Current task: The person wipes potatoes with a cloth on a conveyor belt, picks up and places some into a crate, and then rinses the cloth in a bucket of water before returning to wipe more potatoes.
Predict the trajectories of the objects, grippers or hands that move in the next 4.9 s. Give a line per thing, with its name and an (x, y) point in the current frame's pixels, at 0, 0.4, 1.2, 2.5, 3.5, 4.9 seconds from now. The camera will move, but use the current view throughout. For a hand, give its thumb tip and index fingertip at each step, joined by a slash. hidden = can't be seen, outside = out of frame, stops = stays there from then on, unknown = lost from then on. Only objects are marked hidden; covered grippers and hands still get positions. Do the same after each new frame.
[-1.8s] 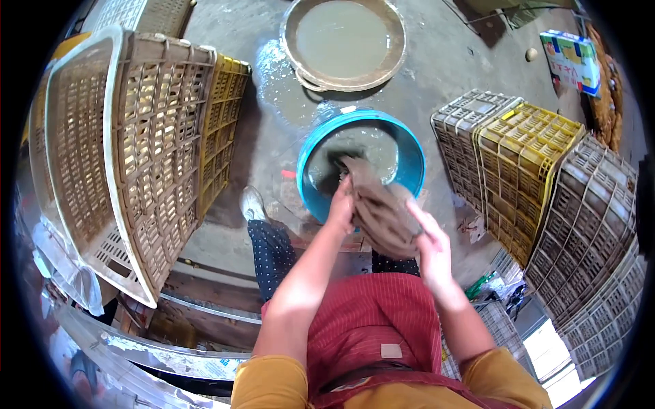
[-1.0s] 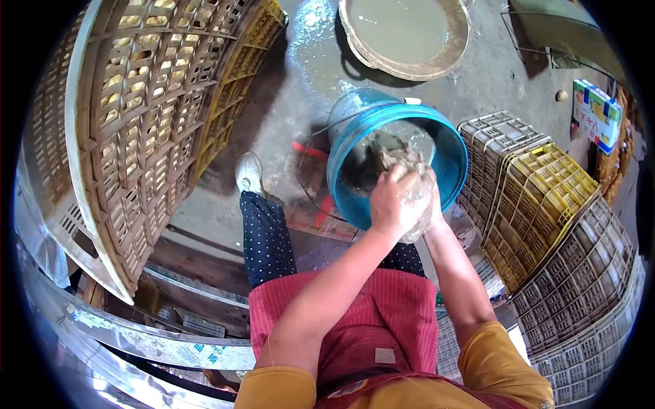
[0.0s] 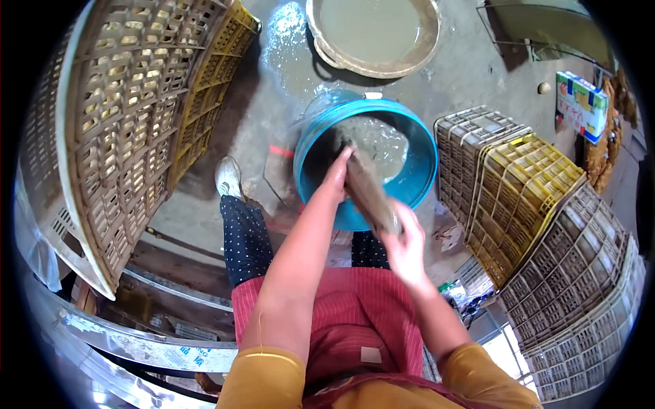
grey-brown cloth: (366, 189) (378, 187) (364, 169) (412, 244) (382, 181) (377, 165)
left hand: (349, 143)/(365, 155) (374, 201)/(373, 179) (350, 168)/(343, 179) (364, 210)/(439, 186) (399, 206)/(376, 190) (375, 165)/(366, 175)
right hand: (384, 232)/(389, 202) (398, 180)/(396, 171) (379, 193)/(384, 178) (456, 303)/(423, 290) (371, 265)/(362, 234) (345, 213)/(345, 204)

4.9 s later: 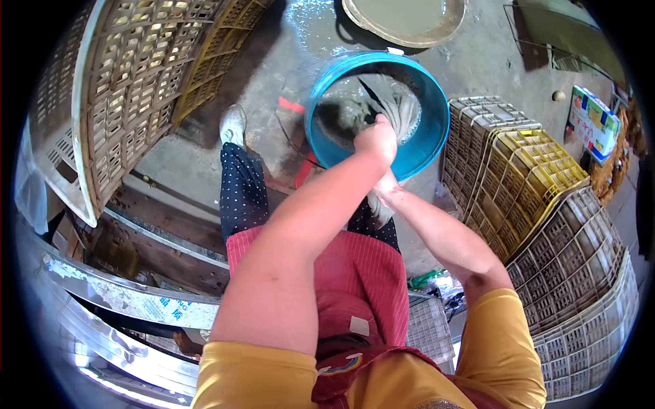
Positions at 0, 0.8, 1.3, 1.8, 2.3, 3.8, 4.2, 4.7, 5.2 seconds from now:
grey-brown cloth: (389, 121) (396, 197) (404, 191) (384, 117) (392, 189) (394, 216) (378, 204) (376, 234) (370, 304)
left hand: (387, 121)/(376, 132) (339, 122)/(395, 141) (428, 158)/(449, 160) (387, 138)/(381, 128) (373, 105)/(367, 108) (444, 170)/(436, 171) (402, 147)/(401, 143) (398, 125)/(397, 138) (354, 308)/(363, 224)
right hand: (352, 162)/(352, 155) (433, 197)/(381, 184) (413, 230)/(395, 231) (362, 173)/(368, 166) (413, 202)/(378, 193) (391, 208)/(387, 214) (366, 172)/(364, 177) (364, 161)/(361, 159) (355, 303)/(344, 279)

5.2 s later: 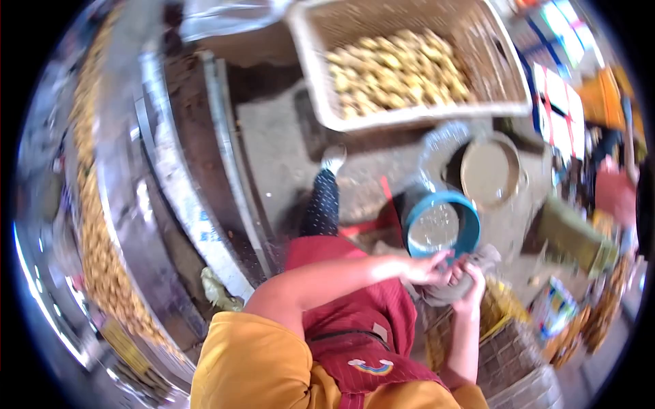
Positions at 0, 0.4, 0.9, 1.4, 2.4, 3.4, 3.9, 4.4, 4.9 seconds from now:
grey-brown cloth: (455, 281) (238, 96) (36, 196) (49, 185) (39, 169) (47, 316) (113, 296) (93, 232) (85, 163)
left hand: (448, 281)/(456, 255) (263, 195)/(272, 148) unknown
right hand: (470, 264)/(462, 260) (181, 10)/(209, 32) (39, 178)/(56, 174) (36, 168)/(45, 166) unknown

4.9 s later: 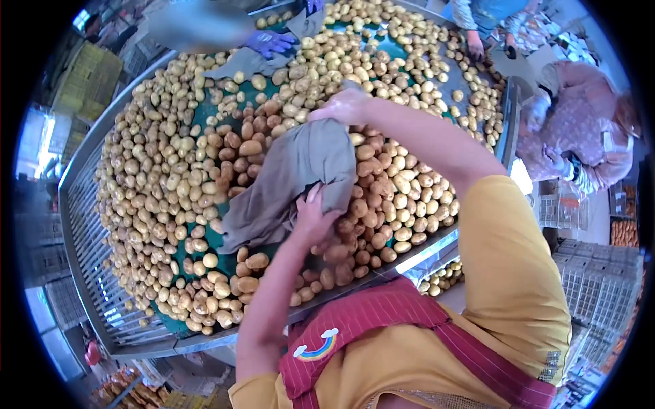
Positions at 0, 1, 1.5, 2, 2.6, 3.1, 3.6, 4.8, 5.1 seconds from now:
grey-brown cloth: (292, 182) (423, 118) (384, 175) (386, 166) (321, 141) (316, 105) (336, 118) (357, 155) (380, 213)
left hand: (336, 212)/(324, 186) (414, 144)/(433, 134) (359, 206)/(384, 190) (358, 211)/(374, 200) (276, 164)/(301, 133) (293, 127)/(302, 100) (320, 128)/(332, 114) (331, 180)/(335, 178) (363, 276)/(387, 260)
right hand: (330, 114)/(317, 121) (437, 163)/(437, 129) (414, 223)/(408, 185) (419, 221)/(410, 202) (374, 166)/(343, 138) (330, 136)/(310, 115) (354, 135)/(341, 119) (406, 165)/(393, 158) (417, 250)/(402, 231)

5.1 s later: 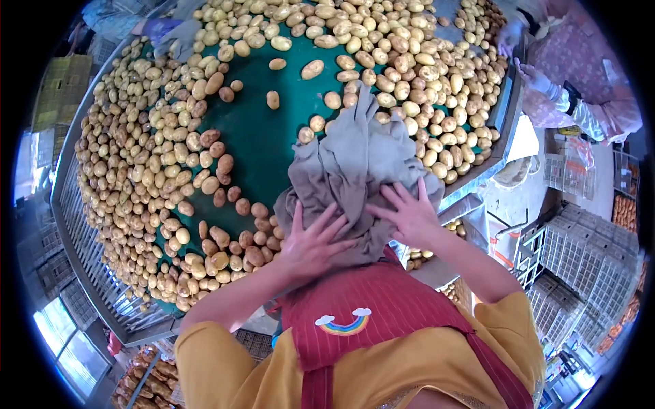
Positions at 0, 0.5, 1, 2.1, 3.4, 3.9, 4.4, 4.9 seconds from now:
grey-brown cloth: (353, 179) (360, 149) (345, 142) (312, 188) (210, 240) stops
left hand: (331, 254)/(357, 238) (332, 228)/(354, 212) (296, 157)/(303, 158) (298, 239)/(308, 227) (340, 148)/(332, 119) (338, 137)/(337, 120) (344, 143)/(339, 122) (411, 230)/(433, 198)
right hand: (393, 225)/(375, 203) (396, 212)/(391, 201) (375, 175)/(373, 165) (335, 222)/(318, 219) (384, 159)/(384, 150) (405, 146)/(408, 141) (401, 147)/(399, 150) (441, 219)/(431, 201)

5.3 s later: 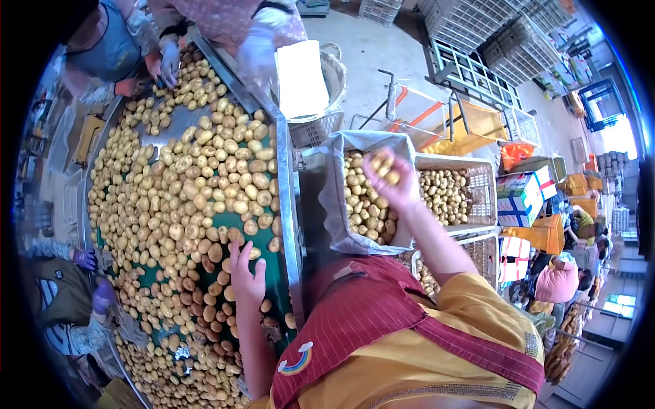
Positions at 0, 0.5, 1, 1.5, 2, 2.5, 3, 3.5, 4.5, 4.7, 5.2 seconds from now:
handful of small potatoes: hidden hidden hidden (229, 234) (240, 256) (246, 258) (259, 238) (281, 229) (299, 219) (292, 212) (320, 198)
left hand: (261, 260)/(248, 241) (271, 246)/(247, 228) (203, 285)/(191, 277) (212, 263)/(206, 257) (209, 258)/(195, 255) (224, 252)/(215, 254) (225, 203)/(225, 199) (233, 177)/(234, 174) (241, 185)/(238, 169) (250, 189)/(240, 175) (250, 169)/(248, 156)
right hand: (394, 156)/(385, 150) (289, 178)/(285, 170) (216, 236)/(207, 230) (218, 232)/(218, 232) (232, 237)/(232, 248) (228, 239)/(226, 250) (257, 215)/(244, 224) (284, 207)/(265, 213) (303, 198)/(280, 196) (299, 192)/(276, 189) (339, 179)/(316, 168)

